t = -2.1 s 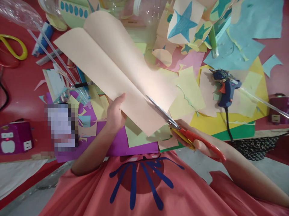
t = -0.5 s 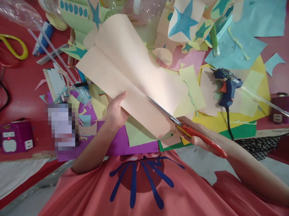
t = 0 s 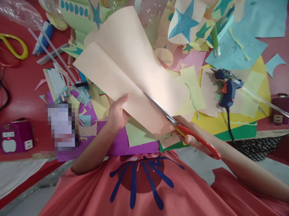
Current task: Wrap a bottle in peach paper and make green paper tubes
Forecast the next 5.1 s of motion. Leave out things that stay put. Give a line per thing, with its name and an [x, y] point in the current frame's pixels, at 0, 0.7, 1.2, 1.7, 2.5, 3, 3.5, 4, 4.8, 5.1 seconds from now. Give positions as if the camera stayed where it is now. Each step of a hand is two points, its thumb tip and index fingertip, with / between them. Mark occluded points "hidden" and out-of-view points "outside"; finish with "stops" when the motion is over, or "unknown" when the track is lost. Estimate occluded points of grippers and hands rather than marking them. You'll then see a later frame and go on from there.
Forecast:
scissors with red and yellow handles: [174, 122] [174, 124] [175, 123] [170, 121] [174, 122] [171, 121] [168, 120] [170, 121] [169, 118] [166, 117]
large peach paper sheet: [138, 75] [140, 79] [142, 82] [142, 84] [146, 84] [147, 85] [147, 86] [147, 86] [152, 92] [151, 92]
left hand: [128, 94]/[129, 93] [123, 91]/[121, 90] [126, 93]/[128, 89] [127, 94]/[130, 91] [121, 89]/[123, 87] [127, 93]/[129, 91] [127, 94]/[128, 89] [123, 91]/[122, 86] [128, 94]/[131, 93] [125, 94]/[131, 92]
right hand: [184, 138]/[169, 127] [183, 139]/[171, 128] [185, 138]/[171, 127] [176, 136]/[166, 125] [188, 140]/[172, 129] [180, 135]/[167, 126] [172, 134]/[164, 124] [174, 134]/[165, 124] [177, 131]/[163, 123] [172, 129]/[162, 122]

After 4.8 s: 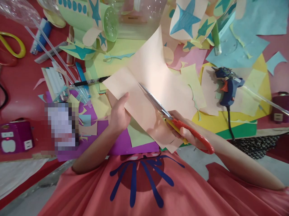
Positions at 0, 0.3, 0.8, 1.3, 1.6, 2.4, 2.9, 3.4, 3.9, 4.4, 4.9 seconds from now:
scissors with red and yellow handles: [170, 117] [167, 116] [166, 116] [174, 118] [173, 118] [168, 115] [166, 115] [167, 113] [164, 111] [164, 111] [177, 110]
large peach paper sheet: [153, 91] [152, 91] [152, 91] [160, 96] [161, 96] [160, 95] [158, 95] [162, 96] [164, 93] [157, 91] [157, 91]
narrow peach paper strip: hidden hidden hidden hidden hidden hidden hidden hidden [148, 117] [147, 118] [136, 118]
left hand: [128, 93]/[131, 92] [125, 93]/[131, 91] [126, 93]/[130, 90] [131, 90]/[130, 87] [131, 92]/[132, 88] [132, 94]/[132, 89] [131, 94]/[131, 95] [135, 96]/[136, 92] [135, 97]/[134, 97] [135, 96]/[134, 94] [115, 99]/[113, 97]
right hand: [178, 130]/[164, 122] [173, 129]/[162, 121] [169, 131]/[161, 119] [177, 129]/[169, 121] [182, 130]/[167, 121] [176, 128]/[161, 119] [174, 129]/[162, 119] [176, 127]/[161, 119] [170, 124]/[158, 115] [167, 125]/[158, 115] [180, 124]/[171, 114]

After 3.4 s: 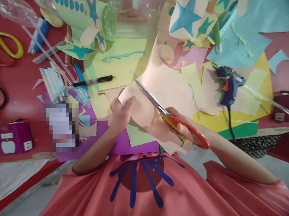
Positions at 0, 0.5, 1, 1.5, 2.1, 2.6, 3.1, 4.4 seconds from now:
scissors with red and yellow handles: [166, 113] [164, 112] [163, 112] [177, 111] [208, 85] [204, 84] [207, 78] [207, 78]
large peach paper sheet: [162, 96] [164, 93] [157, 91] [157, 91] [157, 91] [157, 91] [157, 91] [131, 110]
narrow peach paper strip: hidden [147, 118] [147, 118] [136, 118] [146, 121] stops
left hand: [134, 96]/[135, 92] [135, 97]/[134, 97] [134, 96]/[133, 94] [114, 99]/[112, 97] [118, 103]/[119, 90] [126, 89]/[130, 79] [144, 104]/[148, 86] [98, 113]/[93, 107]
right hand: [175, 128]/[161, 119] [170, 125]/[158, 115] [167, 126]/[158, 115] [180, 125]/[171, 114] [202, 98]/[209, 85] [193, 102]/[201, 86] [171, 111]/[181, 87] [172, 117]/[163, 113]

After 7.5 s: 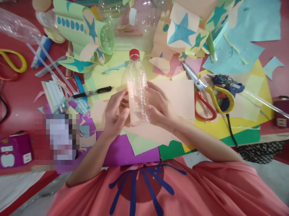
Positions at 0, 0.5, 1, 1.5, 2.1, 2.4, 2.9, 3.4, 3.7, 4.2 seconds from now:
large peach paper sheet: [167, 101] [170, 98] [170, 99] [170, 100] [168, 100] [168, 101] [169, 101] [170, 102] [170, 100] [147, 105]
left hand: [127, 109]/[126, 88] [140, 116]/[134, 92] [141, 118]/[136, 92] [142, 120]/[138, 94] [142, 120]/[137, 94] [141, 117]/[136, 93] [142, 118]/[139, 93] [151, 120]/[145, 86] [152, 120]/[147, 85] [134, 104]/[138, 92]
right hand: [148, 106]/[144, 86] [149, 108]/[145, 89] [149, 111]/[147, 87] [148, 114]/[147, 89] [146, 115]/[145, 91] [145, 116]/[144, 91] [146, 115]/[145, 91] [148, 112]/[140, 98] [149, 112]/[142, 101] [151, 116]/[143, 104]

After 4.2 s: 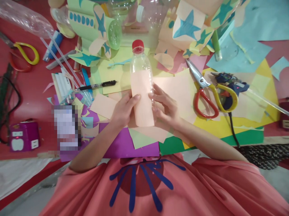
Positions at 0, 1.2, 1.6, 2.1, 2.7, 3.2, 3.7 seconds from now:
large peach paper sheet: [149, 99] [140, 100] [139, 104] [143, 100] [145, 103] [146, 103] [142, 100]
clear plastic bottle with red cap: [142, 87] [136, 88] [134, 89] [132, 89] [136, 88] [135, 88] [133, 89]
left hand: [137, 97]/[141, 87] [133, 92]/[138, 92] [134, 96]/[138, 93] [132, 93]/[137, 94] [144, 98]/[132, 85] [143, 96]/[132, 82] unknown
right hand: [152, 109]/[146, 98] [147, 112]/[143, 93] [146, 114]/[143, 96] [168, 90]/[159, 83] [162, 95]/[145, 101] [160, 93]/[148, 88] [141, 118]/[145, 88]

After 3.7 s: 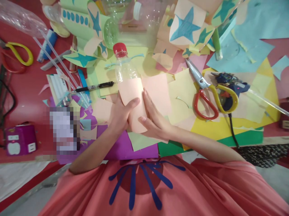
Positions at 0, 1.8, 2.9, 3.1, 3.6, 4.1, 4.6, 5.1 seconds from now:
clear plastic bottle with red cap: [130, 91] [130, 87] [127, 85] [130, 87] [134, 91] [136, 90] stops
right hand: [139, 121]/[142, 90] [147, 109]/[143, 98] [160, 89]/[154, 88] [157, 91]/[156, 97] [152, 102]/[145, 91] [145, 111]/[144, 89] [148, 107]/[146, 89] [150, 102]/[146, 89]

